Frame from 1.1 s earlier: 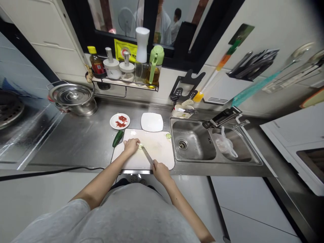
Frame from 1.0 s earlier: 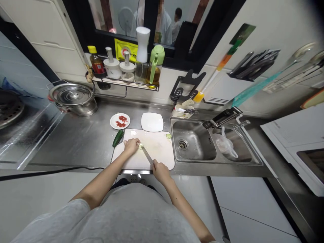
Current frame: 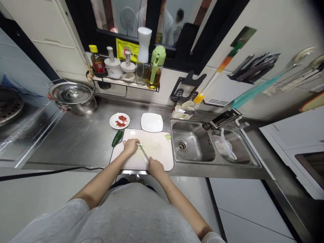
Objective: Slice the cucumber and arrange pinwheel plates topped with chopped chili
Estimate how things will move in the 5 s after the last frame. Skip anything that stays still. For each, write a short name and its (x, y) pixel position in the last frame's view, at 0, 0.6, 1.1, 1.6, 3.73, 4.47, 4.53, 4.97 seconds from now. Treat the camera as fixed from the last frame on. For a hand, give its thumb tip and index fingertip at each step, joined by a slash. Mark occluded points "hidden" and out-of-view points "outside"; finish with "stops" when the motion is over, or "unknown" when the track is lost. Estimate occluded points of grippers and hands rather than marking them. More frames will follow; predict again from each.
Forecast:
cleaver with black handle: (148, 159) (149, 161) (154, 169) (163, 166) (172, 157) (172, 149) stops
square white plate: (152, 122) (152, 122) (152, 122) (152, 122) (154, 123) (156, 148) (153, 151) (149, 152)
stack of cucumber slices: (140, 146) (140, 146) (141, 148) (133, 148) (129, 149) stops
left hand: (136, 144)/(140, 144) (136, 144)/(139, 143) (138, 146)/(140, 145) (132, 147)/(131, 146) (147, 122)/(145, 123) (143, 151)/(141, 152) (142, 153)/(140, 154) (138, 156)/(136, 157)
right hand: (152, 165)/(150, 162) (153, 166)/(150, 162) (155, 171)/(155, 170) (163, 166)/(162, 167) (174, 149)/(175, 147) (168, 148)/(166, 147) (166, 150)/(165, 149) (160, 152)/(160, 149)

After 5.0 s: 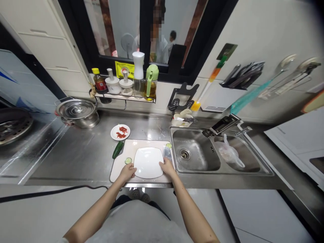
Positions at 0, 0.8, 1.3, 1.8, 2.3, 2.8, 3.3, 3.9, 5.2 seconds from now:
thin cucumber slice: hidden (127, 160) (127, 162) (138, 158) (149, 157) (148, 155) (150, 157) (150, 150) (149, 151)
left hand: (138, 168)/(136, 168) (128, 164)/(127, 162) (127, 161)/(127, 160) (140, 150)/(137, 149) (144, 145)/(142, 144) (148, 144)/(145, 142) (149, 148)/(146, 141) (146, 151)/(147, 145) (146, 150)/(148, 147)
right hand: (161, 162)/(160, 159) (159, 162)/(162, 158) (160, 161)/(164, 155) (149, 151)/(148, 149) (149, 145)/(148, 147) (150, 145)/(149, 148) (151, 150)/(150, 151) (150, 153)/(150, 154) (149, 155)/(148, 152)

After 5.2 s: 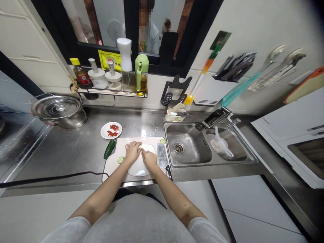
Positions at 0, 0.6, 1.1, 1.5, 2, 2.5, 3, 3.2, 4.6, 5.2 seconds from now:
thin cucumber slice: hidden hidden hidden (121, 159) (121, 160) (130, 157) (132, 158) (134, 157) (137, 153) (140, 150)
left hand: (140, 147)/(142, 143) (138, 146)/(139, 143) (113, 160)/(114, 155) (119, 160)/(118, 157) (120, 159)/(120, 158) (128, 157)/(127, 155) (131, 157)/(130, 154) (131, 155)/(132, 155) (136, 154)/(135, 151) (137, 152)/(137, 151)
right hand: (143, 153)/(142, 149) (144, 152)/(144, 145) (154, 158)/(153, 155) (152, 161)/(151, 158) (152, 163)/(150, 160) (133, 157)/(133, 154) (133, 155)/(133, 156) (134, 154)/(134, 155) (139, 155)/(142, 156) (145, 148)/(144, 149)

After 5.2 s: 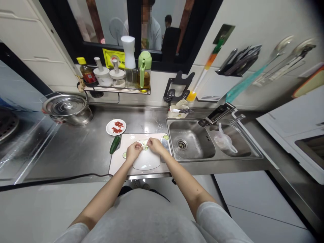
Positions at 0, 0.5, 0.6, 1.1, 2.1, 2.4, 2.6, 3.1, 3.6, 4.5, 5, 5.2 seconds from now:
left hand: (142, 147)/(141, 146) (141, 146)/(142, 144) (140, 146)/(142, 144) (141, 145)/(142, 144) (144, 144)/(143, 145) (144, 144)/(143, 145) (144, 143)/(143, 145) (126, 148)/(126, 148) (125, 156)/(125, 153) stops
right hand: (149, 144)/(148, 144) (147, 142)/(147, 142) (147, 142)/(147, 142) (147, 143)/(146, 142) (150, 143)/(151, 143) (150, 143)/(151, 143) (151, 142)/(152, 142) (162, 146)/(161, 148) (161, 156)/(159, 157) (155, 164)/(153, 165) (153, 165)/(151, 166) (153, 163)/(150, 165)

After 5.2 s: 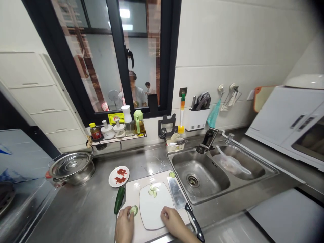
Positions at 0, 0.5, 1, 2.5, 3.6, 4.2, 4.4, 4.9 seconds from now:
thin cucumber slice: (134, 210) (135, 209) (149, 207) (147, 202) (163, 194) stops
left hand: (130, 211)/(131, 207) (133, 207)/(133, 209) (149, 202)/(148, 198) (150, 201)/(146, 193) (161, 197)/(163, 189) (162, 195)/(162, 193) stops
right hand: (165, 214)/(162, 217) (163, 205)/(160, 208) (151, 204)/(149, 206) (150, 202)/(152, 206) (164, 198)/(166, 198) (167, 203)/(165, 199) stops

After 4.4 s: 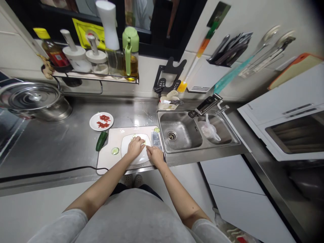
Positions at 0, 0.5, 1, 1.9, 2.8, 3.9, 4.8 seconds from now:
thin cucumber slice: hidden hidden hidden hidden (115, 150) (128, 152) (129, 153)
left hand: (145, 144)/(145, 142) (144, 144)/(145, 142) (144, 145)/(145, 142) (109, 149)/(109, 146) (113, 151)/(113, 150) (128, 151)/(126, 150) (130, 152)/(128, 149)
right hand: (147, 150)/(146, 146) (148, 150)/(146, 146) (147, 150)/(146, 147) (163, 147)/(162, 147) (155, 148)/(154, 148) (130, 149)/(130, 150) (133, 152)/(132, 154)

